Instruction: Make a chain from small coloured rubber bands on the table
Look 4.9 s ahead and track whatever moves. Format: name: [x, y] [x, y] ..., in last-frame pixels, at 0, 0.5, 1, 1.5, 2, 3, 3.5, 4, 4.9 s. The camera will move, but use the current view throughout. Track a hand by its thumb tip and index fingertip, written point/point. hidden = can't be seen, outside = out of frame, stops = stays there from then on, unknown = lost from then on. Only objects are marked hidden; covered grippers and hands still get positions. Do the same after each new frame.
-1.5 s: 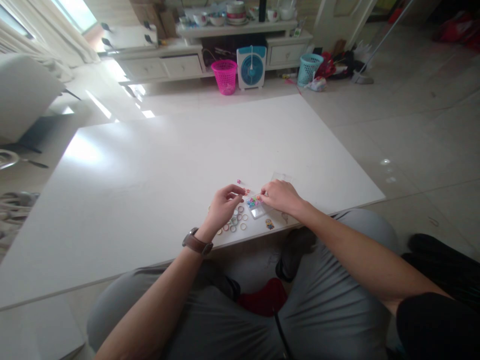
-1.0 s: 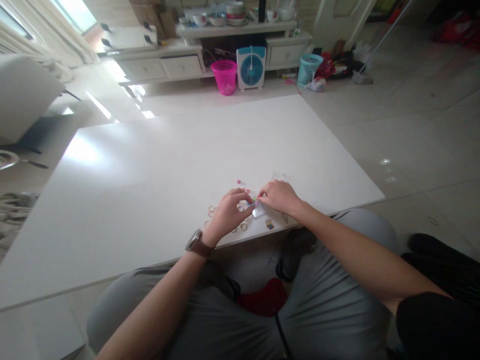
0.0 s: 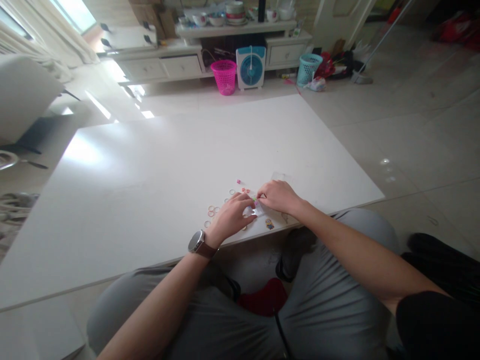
left hand: [257, 216]/[257, 212] [256, 216]/[257, 212] [257, 216]/[257, 212] [258, 215]/[256, 212] [255, 214]/[256, 210] [238, 206]/[252, 197] [237, 205]/[249, 200] [248, 198]/[252, 196] [254, 197]/[248, 196]
right hand: [260, 197]/[258, 199] [262, 195]/[262, 197] [264, 194]/[264, 195] [264, 193]/[265, 195] [263, 191]/[262, 190] [263, 192]/[263, 192] [262, 194]/[263, 195] [262, 192]/[257, 190] [253, 198]/[250, 199]

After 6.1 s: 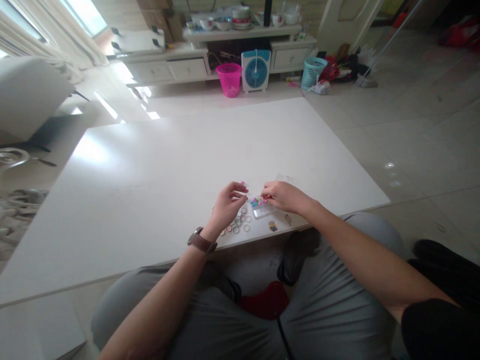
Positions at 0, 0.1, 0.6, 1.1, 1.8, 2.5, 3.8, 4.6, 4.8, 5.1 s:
left hand: [246, 198]/[246, 192] [246, 198]/[245, 192] [246, 198]/[246, 192] [245, 198]/[246, 193] [244, 197]/[246, 194] [242, 203]/[247, 204] [247, 204]/[250, 199] stops

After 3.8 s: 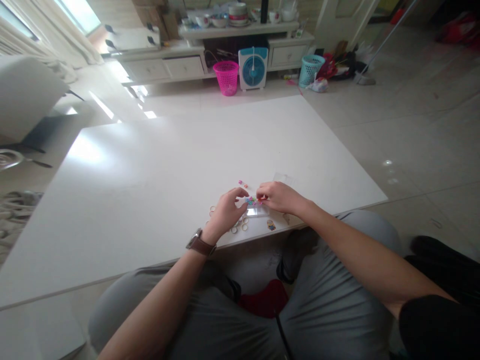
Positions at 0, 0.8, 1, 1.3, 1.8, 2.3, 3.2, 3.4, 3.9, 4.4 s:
small red hair clip: [247, 186] [247, 186] [247, 186] [247, 186] [247, 186] [247, 187] [261, 191] [260, 193] stops
left hand: [246, 203]/[249, 199] [244, 201]/[249, 199] [244, 202]/[249, 198] [244, 202]/[249, 199] [244, 202]/[247, 198] [252, 220]/[252, 198] [249, 213]/[250, 196] [251, 200]/[248, 191] [246, 193]/[247, 189] [245, 193]/[246, 189]
right hand: [261, 200]/[260, 203] [261, 199]/[259, 203] [261, 201]/[260, 205] [261, 200]/[260, 205] [254, 195]/[248, 192] [249, 193]/[245, 195] [261, 188]/[262, 193] [260, 190]/[262, 195] stops

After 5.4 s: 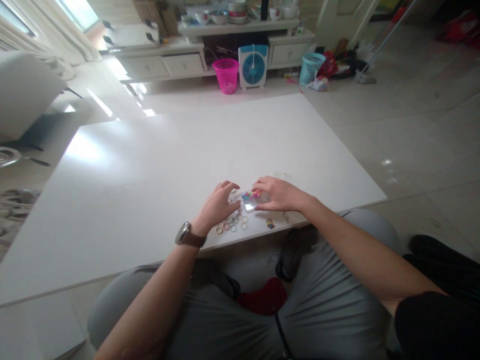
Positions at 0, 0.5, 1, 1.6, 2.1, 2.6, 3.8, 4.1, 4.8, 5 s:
small dark rubber band: hidden hidden [234, 208] [232, 207] [232, 206] [231, 205] [237, 199] [243, 198] stops
left hand: [238, 201]/[241, 191] [227, 211]/[234, 209] [229, 209]/[233, 211] [229, 208]/[232, 209] [231, 206]/[234, 209] [230, 207]/[234, 206] [237, 201]/[237, 203] [246, 200]/[243, 200] [250, 199]/[248, 198] [249, 199]/[246, 198]
right hand: [256, 208]/[251, 195] [261, 206]/[248, 195] [255, 211]/[244, 198] [255, 210]/[244, 198] [255, 210]/[244, 198] [255, 210]/[244, 197] [250, 211]/[244, 197] [245, 201]/[244, 201] [250, 196]/[247, 198] [248, 197]/[245, 196]

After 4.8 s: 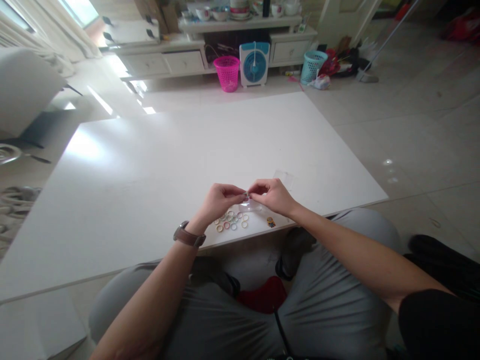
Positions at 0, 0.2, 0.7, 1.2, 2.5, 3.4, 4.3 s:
left hand: [250, 198]/[248, 196] [249, 198]/[247, 196] [249, 197]/[244, 198] [250, 199]/[243, 199] [239, 196]/[241, 194] [233, 197]/[236, 198] [219, 216]/[225, 215]
right hand: [250, 195]/[247, 196] [248, 195]/[245, 194] [246, 196]/[245, 193] [247, 197]/[245, 196] [258, 203]/[258, 207] [258, 202]/[256, 204] [259, 206]/[249, 190]

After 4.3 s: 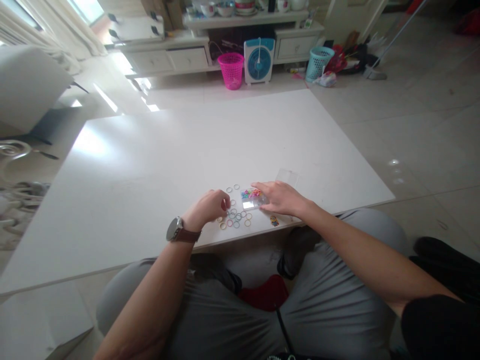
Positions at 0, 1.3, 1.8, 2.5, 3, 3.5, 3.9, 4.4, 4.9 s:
small pale rubber band: [228, 206] [237, 199] [245, 200] [247, 198] [248, 198] [256, 196] [257, 201] [255, 202] hidden
left hand: [221, 213]/[227, 213] [234, 202]/[238, 201] [248, 198]/[244, 196] [250, 196]/[246, 195] [251, 198]/[247, 194] [243, 191]/[242, 189] [242, 194]/[244, 195] [240, 196]/[243, 198] [241, 205]/[244, 207]
right hand: [261, 204]/[251, 188] [253, 210]/[251, 190] [245, 204]/[249, 204] [247, 199]/[252, 203] [247, 201]/[248, 203] [256, 197]/[258, 200] [256, 203]/[260, 204] [256, 204]/[258, 206] [260, 204]/[263, 209]

